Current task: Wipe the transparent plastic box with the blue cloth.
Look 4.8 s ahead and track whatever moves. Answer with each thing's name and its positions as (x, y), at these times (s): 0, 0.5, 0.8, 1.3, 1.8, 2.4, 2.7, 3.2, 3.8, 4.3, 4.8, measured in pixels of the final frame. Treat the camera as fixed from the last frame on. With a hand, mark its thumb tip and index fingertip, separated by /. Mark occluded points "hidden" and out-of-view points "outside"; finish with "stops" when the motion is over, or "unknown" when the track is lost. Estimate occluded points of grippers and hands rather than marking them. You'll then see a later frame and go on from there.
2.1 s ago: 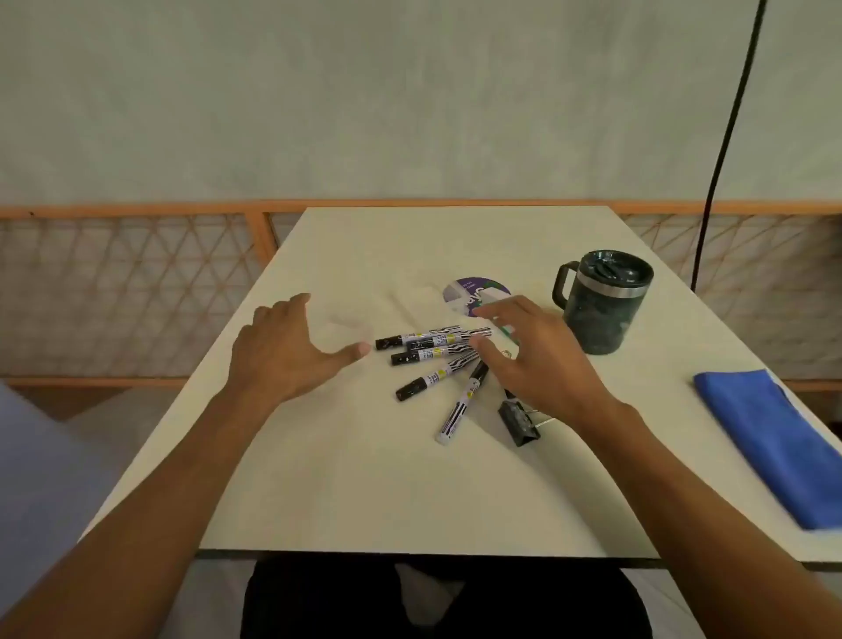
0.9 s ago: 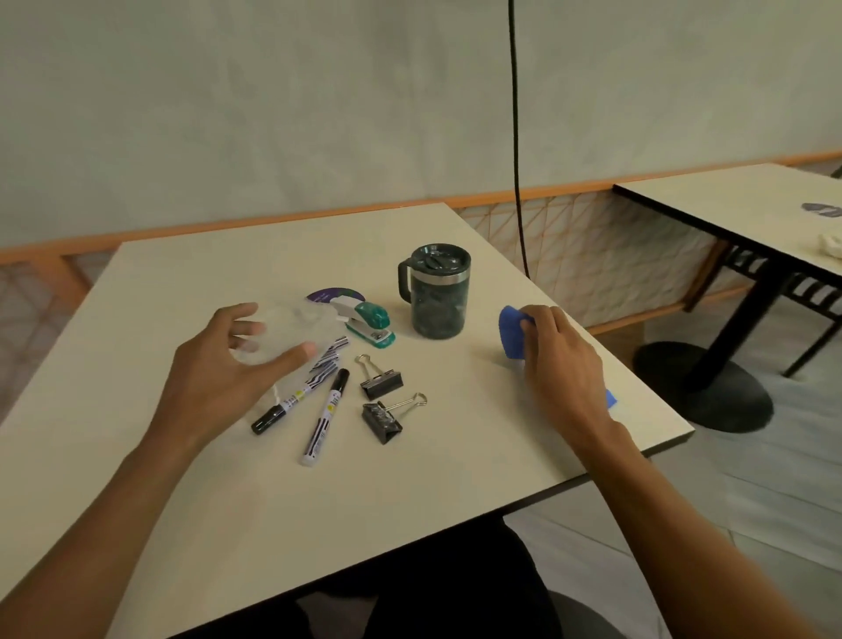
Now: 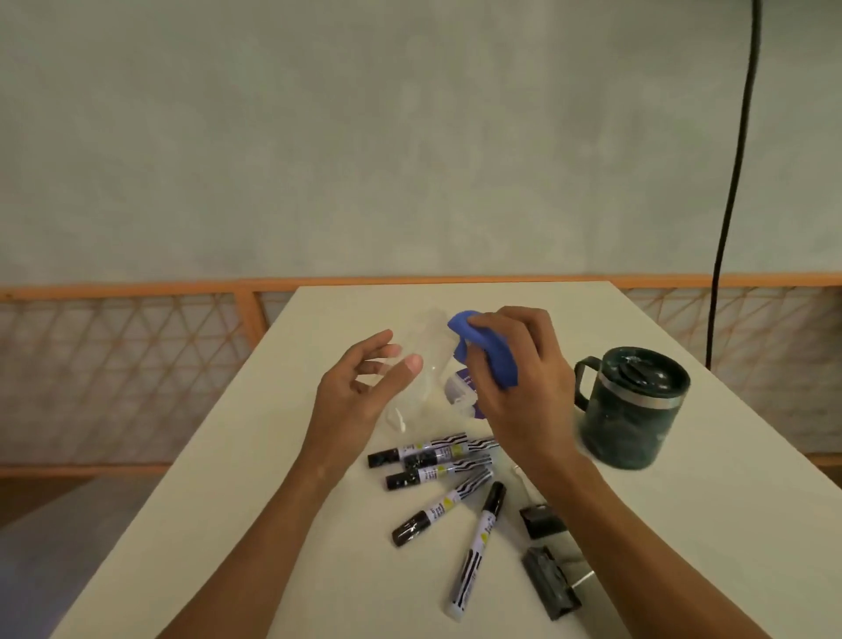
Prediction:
transparent plastic box: (417, 366) (412, 276) (412, 274) (412, 270) (413, 268) (422, 263) (421, 268) (412, 332) (406, 358) (415, 362) (414, 366)
blue cloth: (484, 348) (474, 240) (460, 246) (456, 244) (459, 242) (487, 238) (483, 250) (447, 366) (434, 402) (454, 389) (467, 386)
left hand: (412, 360)/(396, 333) (391, 263)/(395, 261) (399, 254)/(397, 254) (390, 247)/(396, 245) (390, 244)/(399, 243) (400, 239)/(403, 240) (400, 247)/(404, 251) (391, 320)/(391, 311) (384, 359)/(379, 331) (398, 369)/(387, 336) (392, 365)/(411, 347)
right hand: (476, 346)/(482, 321) (470, 265)/(475, 243) (453, 272)/(455, 240) (453, 263)/(455, 225) (452, 258)/(452, 222) (463, 255)/(461, 221) (459, 265)/(457, 231) (437, 378)/(425, 344) (429, 408)/(416, 377) (451, 394)/(436, 363) (465, 381)/(458, 349)

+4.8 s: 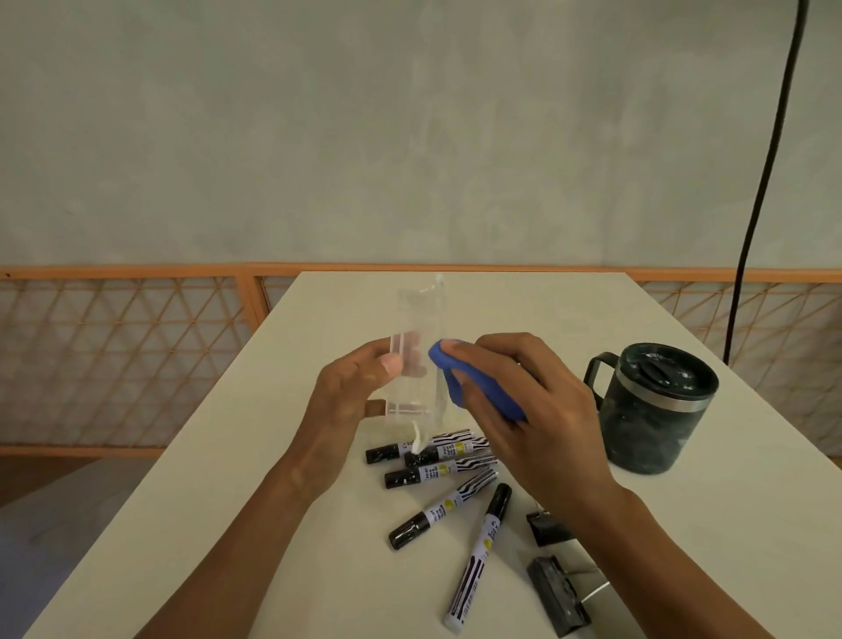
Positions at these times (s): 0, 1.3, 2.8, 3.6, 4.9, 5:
transparent plastic box: (417, 356) (401, 346) (395, 344) (392, 339) (431, 378) (426, 373)
blue cloth: (475, 381) (454, 401) (468, 394) (454, 398) (500, 364) (498, 365)
left hand: (393, 355)/(415, 336) (372, 348)/(405, 339) (376, 329)/(367, 318) (374, 329)/(365, 314) (430, 410)/(408, 322) (427, 404)/(400, 315)
right hand: (472, 374)/(465, 339) (445, 397)/(440, 365) (462, 394)/(451, 358) (444, 393)/(436, 361) (496, 356)/(483, 323) (493, 358)/(483, 323)

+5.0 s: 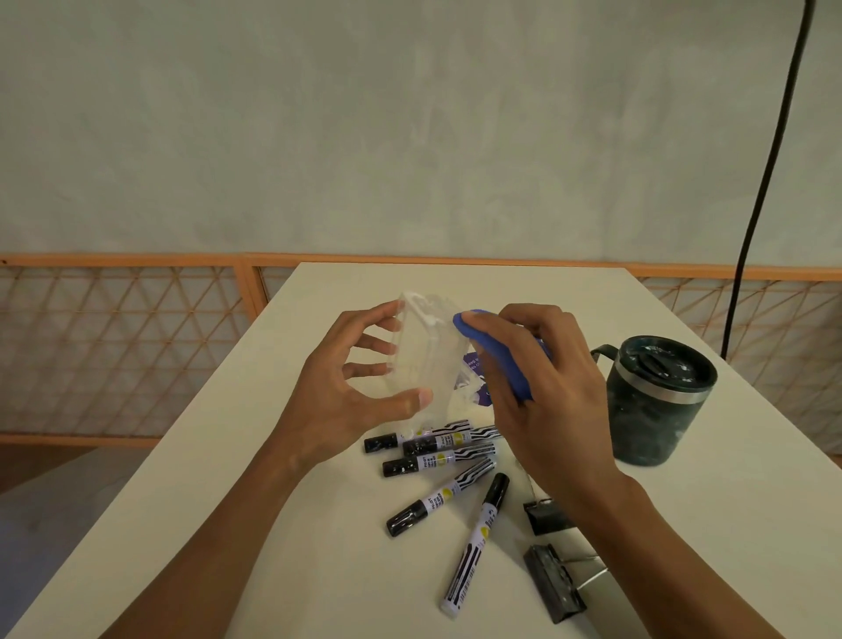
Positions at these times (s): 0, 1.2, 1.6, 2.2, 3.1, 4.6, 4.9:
transparent plastic box: (426, 362) (397, 328) (396, 325) (409, 340) (418, 353) (425, 349) (406, 340)
blue cloth: (499, 354) (474, 374) (472, 376) (470, 371) (480, 366) (495, 367) (490, 377)
left hand: (427, 393)/(401, 304) (412, 378)/(363, 294) (413, 378)/(356, 292) (411, 392)/(386, 302) (414, 386)/(398, 311) (418, 405)/(392, 308) (411, 397)/(379, 300)
right hand: (494, 348)/(485, 312) (461, 361)/(467, 336) (458, 369)/(467, 337) (465, 367)/(468, 337) (464, 359)/(480, 342) (484, 352)/(480, 316) (476, 364)/(459, 335)

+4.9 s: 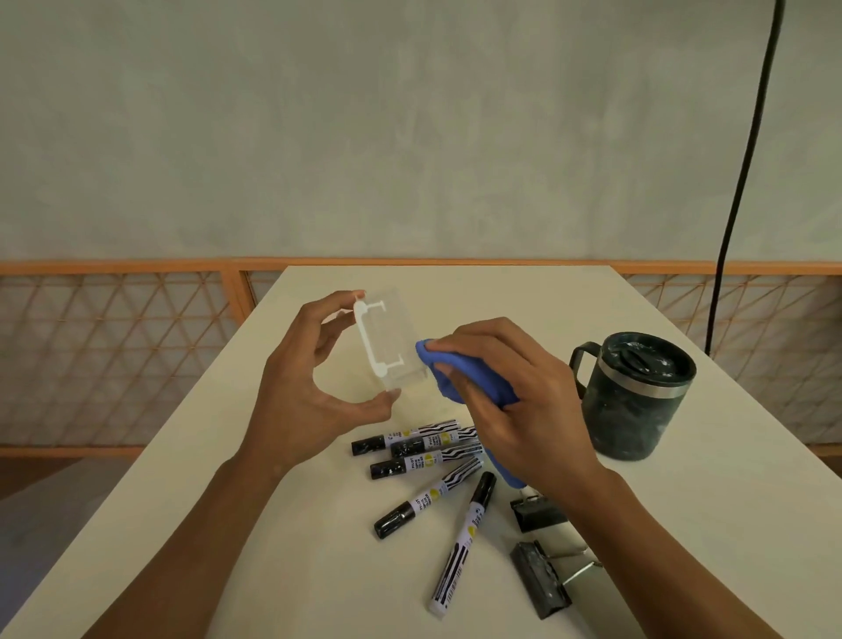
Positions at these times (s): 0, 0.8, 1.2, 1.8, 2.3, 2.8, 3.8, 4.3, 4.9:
transparent plastic box: (389, 341) (421, 370) (382, 359) (374, 376) (371, 375) (381, 389) (370, 375) (378, 373) (364, 368)
blue cloth: (472, 377) (485, 368) (443, 385) (432, 398) (418, 390) (429, 389) (396, 427) (463, 359) (424, 403)
left hand: (396, 399)/(362, 302) (413, 423)/(404, 325) (361, 351)/(399, 327) (343, 324)/(394, 336) (327, 326)/(392, 335) (354, 333)/(404, 351) (331, 320)/(393, 335) (330, 325)/(394, 326) (312, 316)/(375, 320)
right hand: (458, 364)/(441, 336) (470, 352)/(472, 320) (438, 387)/(424, 344) (424, 404)/(414, 355) (418, 395)/(402, 355) (418, 378)/(417, 344) (391, 424)/(376, 399) (451, 355)/(458, 321) (423, 401)/(407, 374)

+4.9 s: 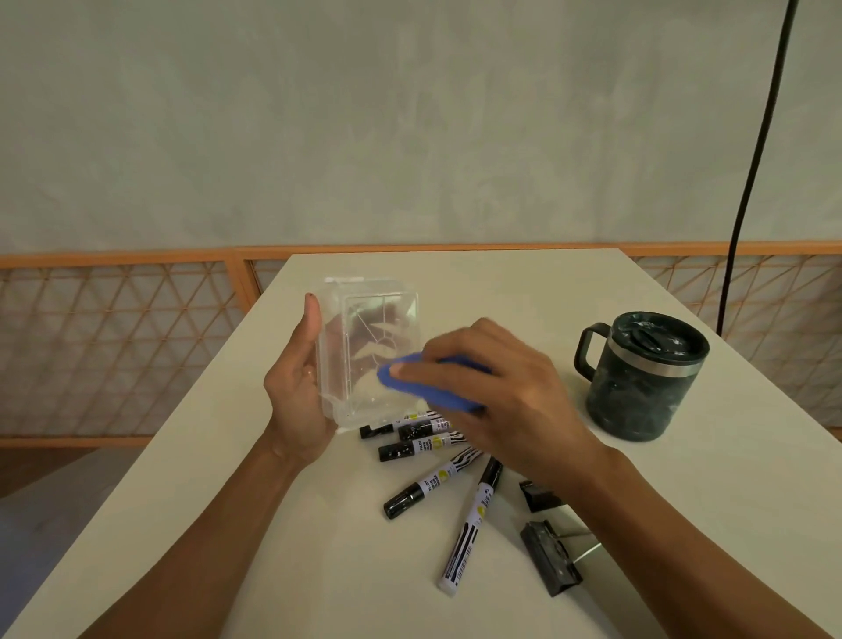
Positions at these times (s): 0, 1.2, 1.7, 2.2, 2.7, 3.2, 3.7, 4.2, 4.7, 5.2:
transparent plastic box: (370, 350) (368, 348) (355, 342) (354, 342) (359, 340) (356, 340) (374, 333) (394, 324) (421, 343) (420, 381)
blue cloth: (432, 385) (430, 395) (441, 398) (440, 400) (431, 412) (434, 408) (467, 370) (481, 369) (523, 373) (529, 386)
left hand: (316, 298)/(381, 302) (311, 305)/(378, 301) (292, 300)/(365, 286) (289, 307)/(362, 285) (294, 302)/(354, 273) (309, 297)/(350, 282) (339, 301)/(347, 284) (374, 300)/(353, 294) (353, 297)/(379, 351) (371, 325)/(395, 365)
right hand: (430, 382)/(413, 355) (420, 390)/(410, 362) (429, 394)/(421, 368) (430, 395)/(417, 373) (435, 407)/(403, 396) (428, 401)/(407, 386) (447, 362)/(446, 330) (433, 369)/(462, 312) (480, 338)/(485, 306) (477, 357)/(470, 326)

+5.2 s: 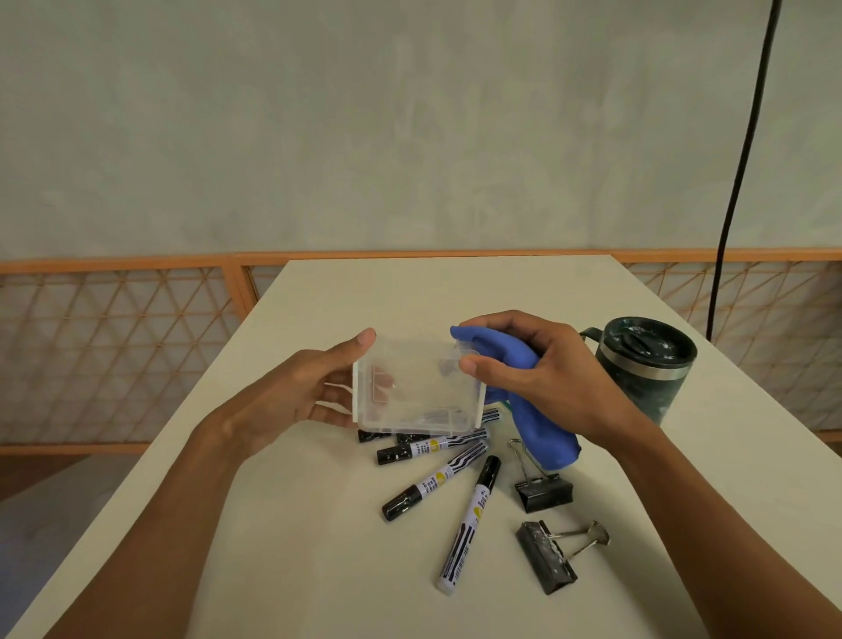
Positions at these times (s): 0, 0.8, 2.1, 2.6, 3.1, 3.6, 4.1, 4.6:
transparent plastic box: (418, 385) (405, 329) (435, 350) (408, 342) (418, 352) (434, 373) (431, 373) (421, 349)
blue cloth: (524, 389) (466, 355) (454, 337) (415, 367) (447, 333) (461, 347) (451, 345) (416, 367)
left hand: (371, 330)/(393, 370) (375, 326)/(406, 355) (404, 368)/(439, 377) (382, 340)/(419, 346) (391, 351)/(425, 362) (384, 346)/(406, 355) (393, 370)/(402, 351) (378, 351)/(389, 336)
right hand: (474, 361)/(467, 331) (459, 370)/(456, 335) (449, 345)/(453, 312) (413, 384)/(396, 343) (439, 343)/(431, 304) (476, 351)/(452, 324) (456, 356)/(441, 328) (449, 391)/(396, 370)

